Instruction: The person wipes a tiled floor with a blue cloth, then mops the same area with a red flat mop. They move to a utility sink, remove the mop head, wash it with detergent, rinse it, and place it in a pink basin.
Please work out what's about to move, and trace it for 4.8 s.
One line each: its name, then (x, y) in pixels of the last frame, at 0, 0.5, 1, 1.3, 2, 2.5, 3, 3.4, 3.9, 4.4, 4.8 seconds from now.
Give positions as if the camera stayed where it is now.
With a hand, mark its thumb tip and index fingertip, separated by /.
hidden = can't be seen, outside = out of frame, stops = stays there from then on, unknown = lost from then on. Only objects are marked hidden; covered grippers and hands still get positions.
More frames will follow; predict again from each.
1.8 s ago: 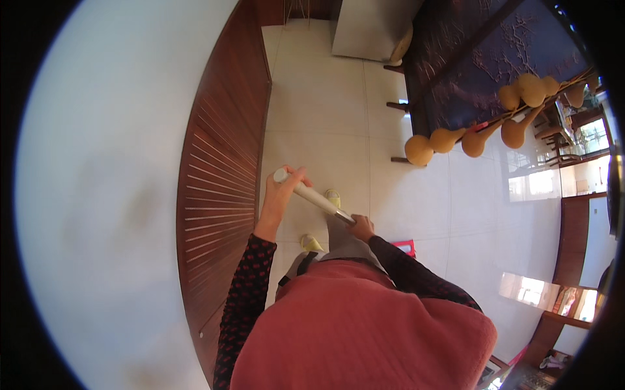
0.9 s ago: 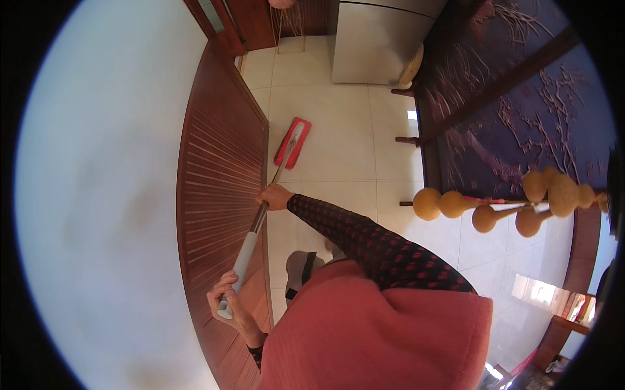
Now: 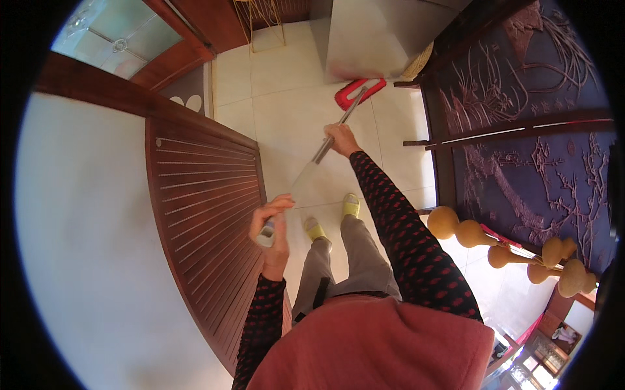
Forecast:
flat mop with metal pole: (325, 147) (325, 162) (300, 187) (316, 162) (359, 131) (352, 165) (405, 137) (354, 165) (302, 243) (386, 215) (400, 227)
red mop pad: (359, 93) (385, 149) (383, 126) (359, 91) (382, 82) (404, 131) (440, 107) (413, 131) (385, 236) (438, 194) (443, 208)
left hand: (277, 213)/(278, 216) (215, 170)/(222, 185) (180, 287)/(187, 287) (267, 260)/(266, 261) (340, 189)/(336, 191) (291, 237)/(285, 231) (381, 175)/(383, 174) (305, 224)/(304, 229) (184, 291)/(195, 291) (346, 281)/(344, 281) (372, 291)/(368, 288)
right hand: (326, 139)/(329, 137) (318, 156)/(326, 159) (300, 176)/(305, 177) (307, 157)/(312, 157) (348, 125)/(357, 127) (341, 155)/(350, 159) (389, 129)/(396, 134) (340, 150)/(348, 157) (307, 221)/(310, 221) (375, 192)/(377, 193) (389, 202)/(393, 204)

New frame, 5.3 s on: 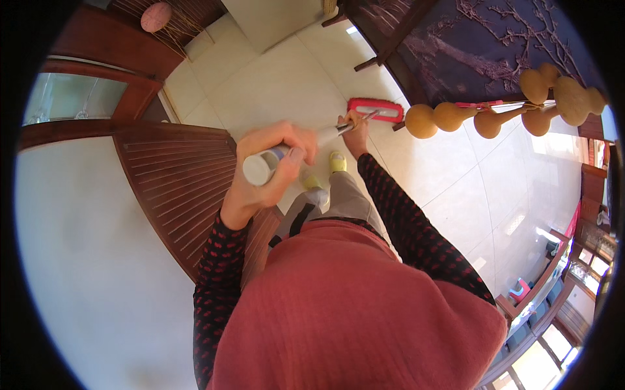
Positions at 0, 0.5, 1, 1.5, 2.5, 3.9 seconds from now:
flat mop with metal pole: (344, 128) (260, 169) (196, 145) (219, 108) (235, 158) (287, 235)
red mop pad: (375, 110) (325, 157) (220, 81) (229, 56) (284, 133) (394, 213)
left hand: (296, 154)/(299, 159) (127, 206)/(145, 209) (133, 236)/(139, 233) (177, 168)/(181, 168) (115, 190)/(133, 198) (179, 297)/(190, 292)
right hand: (340, 119)/(347, 124) (279, 158)/(282, 157) (217, 137)/(217, 136) (231, 108)/(236, 103) (252, 156)/(260, 152) (285, 221)/(287, 215)

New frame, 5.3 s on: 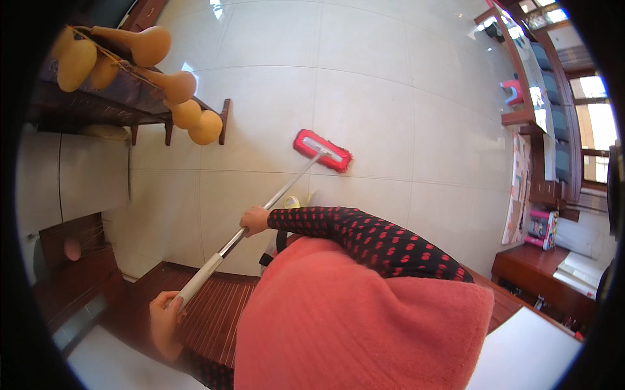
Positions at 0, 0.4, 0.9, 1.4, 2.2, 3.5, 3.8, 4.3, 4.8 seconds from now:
flat mop with metal pole: (236, 238) (292, 186) (371, 113) (322, 222) (128, 279) (191, 297) (158, 275) (118, 269) (113, 300)
red mop pad: (322, 151) (352, 118) (398, 81) (345, 130) (211, 302) (111, 248) (91, 252) (87, 293) (103, 314)
left hand: (181, 299)/(182, 296) (237, 236)/(237, 239) (350, 138)/(343, 139) (286, 331)/(289, 330) (274, 281)/(273, 283) (163, 273)/(163, 278) (144, 265)/(148, 269) (103, 279)/(106, 284) (114, 294)/(118, 300)
right hand: (248, 236)/(251, 229) (299, 185)/(301, 182) (369, 116)/(370, 113) (324, 213)/(322, 206) (134, 295)/(136, 282) (129, 238)/(143, 236) (104, 258)/(111, 261) (91, 279)/(94, 277) (85, 300)/(80, 301)

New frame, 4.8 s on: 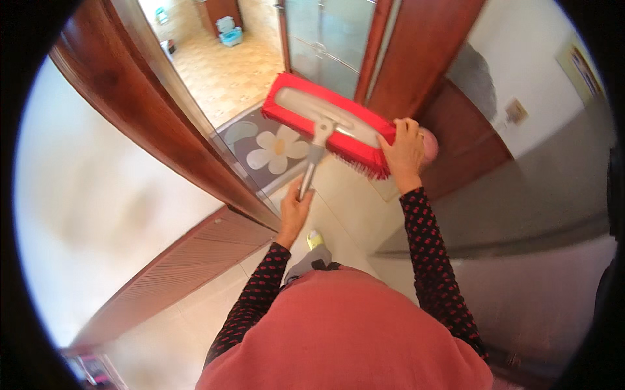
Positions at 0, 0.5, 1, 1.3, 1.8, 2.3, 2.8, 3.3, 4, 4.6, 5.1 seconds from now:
flat mop with metal pole: (303, 193) (310, 145) (323, 151) (325, 151) (343, 155) (356, 162) (354, 155) (334, 148) (328, 104) (322, 93) (325, 99)
red mop pad: (330, 127) (316, 96) (309, 109) (307, 111) (326, 103) (324, 89) (322, 67) (317, 49) (283, 39) (277, 40) (280, 59)
left hand: (311, 192)/(303, 179) (318, 148)/(307, 141) (329, 153)/(316, 151) (330, 153)/(316, 151) (331, 148)/(326, 148) (330, 131)/(325, 132) (322, 103)/(317, 104) (309, 85)/(306, 89) (291, 70)/(290, 73) (289, 72)/(288, 74) (287, 75)/(292, 78)
right hand: (382, 134)/(396, 121) (361, 109)/(368, 102) (351, 106)/(352, 105) (349, 101)/(349, 102) (358, 80)/(353, 82) (363, 79)/(356, 75) (365, 88)/(361, 60) (356, 63)/(357, 46) (317, 38)/(323, 21) (310, 36)/(315, 22) (283, 29)/(287, 23)

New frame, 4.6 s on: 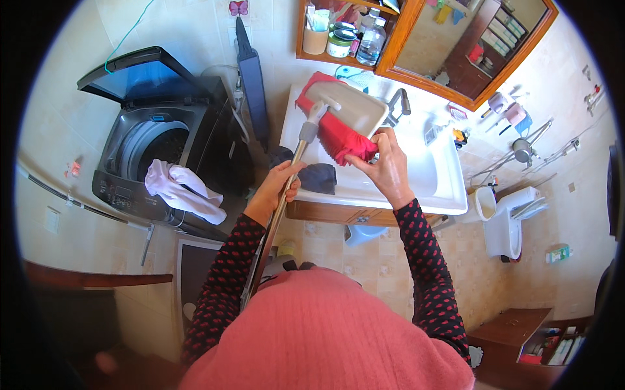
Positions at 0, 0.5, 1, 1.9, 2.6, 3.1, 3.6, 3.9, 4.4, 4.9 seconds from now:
flat mop with metal pole: (279, 207) (255, 205) (225, 133) (242, 111) (243, 94) (243, 94) (243, 94) (243, 94) hidden hidden
red mop pad: (337, 132) (331, 158) (362, 146) (343, 143) (340, 157) (340, 157) (340, 157) (340, 157) hidden hidden
left hand: (301, 163)/(305, 168) (281, 155)/(287, 166) (225, 89)/(227, 100) (236, 98)/(229, 100) (227, 135)/(221, 133) (248, 171)/(243, 170) (354, 194)/(355, 189) (373, 183)/(371, 171) (346, 171)/(348, 166) (398, 232)/(398, 220)
right hand: (352, 154)/(376, 147) (359, 131)/(371, 131) (389, 119)/(398, 120) (361, 138)/(362, 136) (374, 170)/(376, 169) (375, 171)/(378, 174) (408, 219)/(407, 230) (384, 291)/(381, 300) (357, 352)/(353, 355) outside

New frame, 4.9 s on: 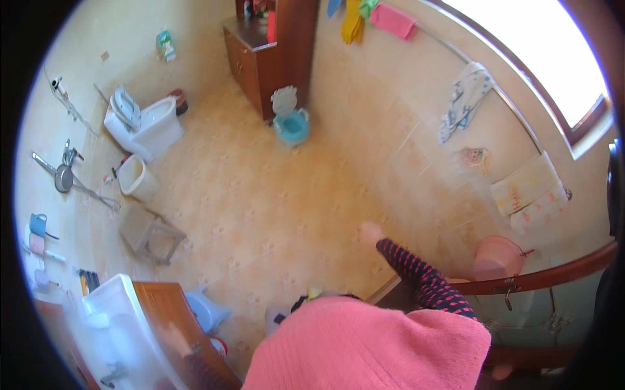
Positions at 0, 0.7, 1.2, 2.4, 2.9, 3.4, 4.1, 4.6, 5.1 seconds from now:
yellow rubber glove: (350, 21) (350, 21) (350, 21) (356, 32) (306, 35) (277, 79) (327, 166) (301, 161) (286, 160)
yellow rubber glove: (358, 26) (358, 26) (358, 26) (357, 23) (316, 25) (293, 55) (313, 143) (298, 145) (285, 123)
metal clip: hidden hidden outside (368, 6) (386, 19) (401, 32) stops
left hand: (169, 325)/(160, 326) (190, 184)/(189, 183) (297, 35)/(296, 37) (357, 15)/(359, 14) (312, 18)/(309, 18) (292, 64)/(289, 65) (318, 145)/(316, 149) (321, 152)/(319, 160) (280, 150)/(281, 160)
right hand: (356, 234)/(360, 234) (374, 43)/(377, 47) outside outside outside (295, 63)/(295, 66) (299, 152)/(298, 152) (279, 138)/(273, 142) (253, 122)/(256, 138)

